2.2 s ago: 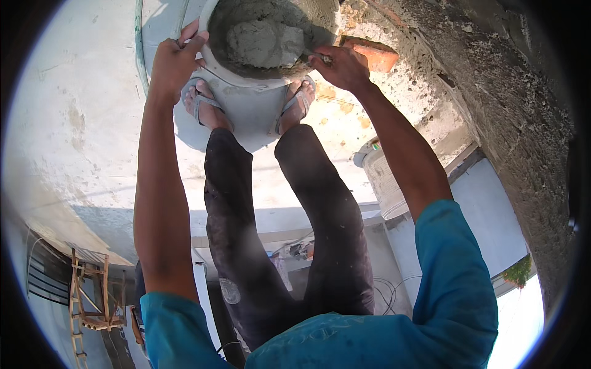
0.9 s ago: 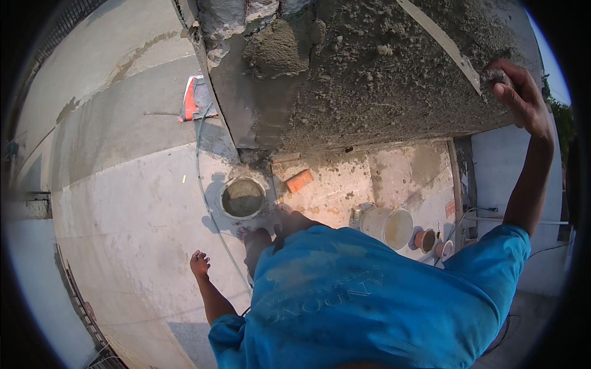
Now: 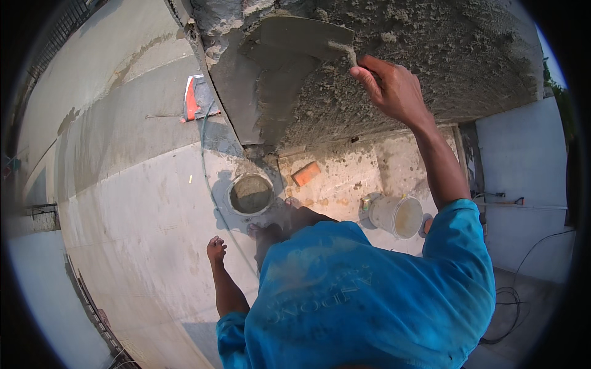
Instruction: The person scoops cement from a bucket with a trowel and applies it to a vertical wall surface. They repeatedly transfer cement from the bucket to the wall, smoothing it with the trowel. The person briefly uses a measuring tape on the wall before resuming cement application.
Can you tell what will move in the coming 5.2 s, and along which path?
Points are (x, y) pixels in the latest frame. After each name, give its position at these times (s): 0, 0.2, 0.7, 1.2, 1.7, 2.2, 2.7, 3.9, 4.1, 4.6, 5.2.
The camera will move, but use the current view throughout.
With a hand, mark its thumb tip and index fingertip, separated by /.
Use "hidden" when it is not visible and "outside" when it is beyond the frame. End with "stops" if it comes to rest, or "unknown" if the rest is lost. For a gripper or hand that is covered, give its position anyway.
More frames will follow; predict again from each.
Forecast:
wooden-handled trowel: (319, 42) (350, 37) (322, 119) (254, 195) (258, 200) (265, 201) (273, 209) (265, 197) (276, 192) (302, 98) (376, 51)
left hand: (219, 239)/(218, 236) (223, 241)/(222, 237) (226, 238)/(223, 233) (225, 243)/(226, 241) (229, 200)/(227, 200) (240, 199)/(241, 199) (250, 198)/(249, 197) (220, 195)/(215, 194) (216, 215)/(216, 212) (184, 218)/(186, 217) (214, 237)/(214, 235)
right hand: (353, 73)/(360, 70) (386, 70)/(391, 69) (337, 152)/(346, 140) (269, 204)/(271, 198) (268, 204)/(268, 202) (272, 209)/(276, 209) (277, 207)/(282, 207) (277, 202)/(280, 199) (292, 200)/(296, 197) (370, 92)/(386, 105) (420, 92)/(426, 79)

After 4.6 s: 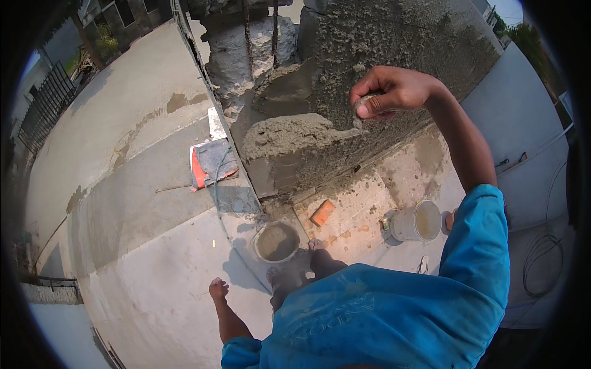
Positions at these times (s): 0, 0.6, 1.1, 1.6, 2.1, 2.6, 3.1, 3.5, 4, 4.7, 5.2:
wooden-handled trowel: (314, 134) (352, 84) (319, 60) (372, 85) (285, 237) (284, 233) (288, 255) (289, 242) (301, 225) (303, 234) (303, 237)
left hand: (219, 279)/(220, 278) (253, 291)/(252, 289) (256, 279)/(255, 277) (258, 286)/(258, 284) (267, 280)/(266, 280) (266, 256)/(263, 259) (269, 257)/(267, 259) (266, 252)/(264, 253) (272, 249)/(268, 249) (278, 246)/(274, 244) (279, 246)/(275, 245)
right hand: (359, 114)/(372, 119) (393, 102)/(394, 90) (356, 80)/(359, 73) (397, 123)/(404, 110) (297, 241)/(297, 238) (293, 225)/(284, 223) (275, 251)/(277, 256) (285, 236)/(283, 240) (311, 230)/(310, 226) (311, 230)/(314, 226) (308, 232)/(314, 235)

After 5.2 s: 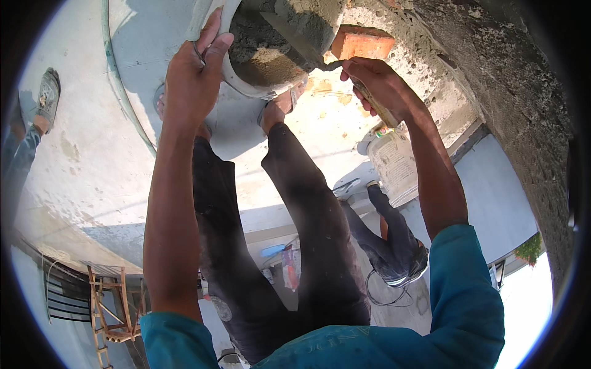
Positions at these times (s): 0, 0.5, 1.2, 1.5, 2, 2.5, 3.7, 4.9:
white cement bucket: (275, 42) (281, 45) (232, 27) (232, 27) (232, 27) (232, 27) (237, 22) hidden
wooden-handled trowel: (312, 54) (312, 47) (429, 82) hidden hidden hidden (321, 8) hidden
left hand: (230, 33)/(217, 17) (249, 44)/(241, 25) (142, 88)/(137, 83) (143, 200)/(140, 176) (66, 274)/(65, 254) (120, 262)/(120, 248) (227, 71)/(205, 51) unknown
right hand: (343, 61)/(344, 78) (333, 61)/(342, 56) (448, 154)/(460, 140) unknown

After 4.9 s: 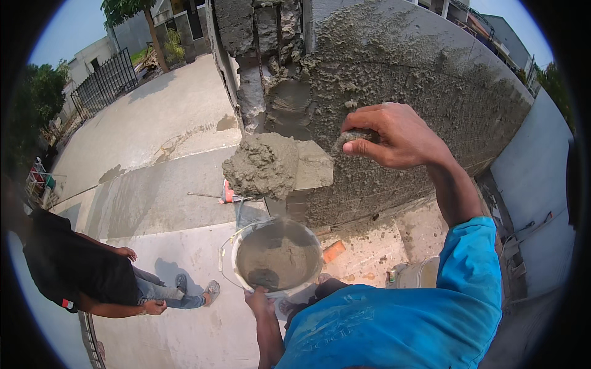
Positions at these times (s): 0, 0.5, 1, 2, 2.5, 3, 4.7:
white cement bucket: (277, 257) (301, 256) (304, 230) (296, 244) (298, 240) (296, 234) (296, 244)
wooden-handled trowel: (303, 164) (314, 211) (319, 234) (321, 47) (344, 186) (319, 226) (307, 217)
left hand: (263, 289)/(250, 278) (288, 287)/(274, 277) (290, 266)/(279, 252) (278, 272)/(263, 258) (280, 272)/(268, 257) (281, 269)/(266, 253) (280, 276)/(268, 262)
right hand: (349, 150)/(351, 132) outside/(421, 7) (339, 230)/(336, 222) (370, 57)/(364, 67) (377, 172)/(381, 161) (346, 228)/(346, 220) (336, 216)/(337, 206)

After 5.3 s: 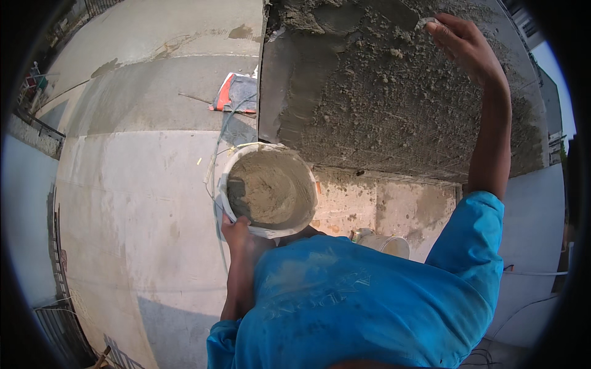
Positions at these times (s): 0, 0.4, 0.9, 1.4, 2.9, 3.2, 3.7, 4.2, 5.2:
white cement bucket: (269, 190) (279, 179) (275, 163) (276, 183) (274, 174) (273, 179) (287, 168) (290, 168) (293, 183)
wooden-handled trowel: (402, 17) (306, 192) (297, 148) (355, 4) (362, 7) (335, 97) (318, 150) (301, 147) (305, 206)
left hand: (245, 220)/(233, 200) (254, 202)/(242, 183) (242, 196)/(231, 173) (248, 216)/(238, 193) (245, 208)/(233, 186) (246, 208)/(234, 188) (257, 192)/(251, 170) (263, 190)/(257, 170) (267, 205)/(263, 182)
right hand: (428, 26)/(426, 29) (329, 198)/(325, 187) (330, 162)/(332, 151) (394, 18)/(392, 28) (454, 54)/(434, 32) unknown

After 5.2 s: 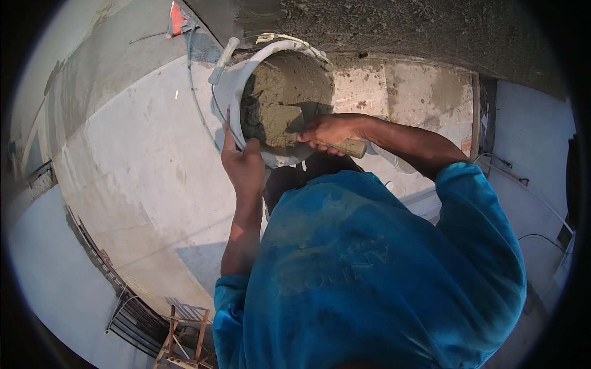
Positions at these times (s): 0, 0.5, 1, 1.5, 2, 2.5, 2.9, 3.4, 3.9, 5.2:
white cement bucket: (280, 101) (278, 125) (304, 167) (368, 206) (423, 227) (450, 200) (470, 182) (492, 163) (496, 134) (463, 100)
wooden-handled trowel: (305, 125) (284, 95) (330, 172) (344, 183) (370, 188) (400, 184) (428, 187) (443, 140) (446, 113) (467, 110)
left hand: (253, 142)/(240, 113) (249, 150)/(245, 122) (276, 178)/(279, 150) (343, 206)/(350, 186) (413, 224)/(422, 207) (447, 192)/(450, 182) (468, 178)/(471, 171) (492, 160)/(496, 155) (499, 127)/(501, 124) (461, 104)/(457, 101)
right hand: (301, 136)/(317, 146) (295, 114)/(303, 108) (315, 180)/(319, 191) (366, 236)/(372, 234) (409, 258)/(409, 257) (447, 237)/(444, 239) (469, 227)/(465, 229) (497, 200)/(494, 195) (500, 164)/(495, 165) (484, 178)/(482, 179)

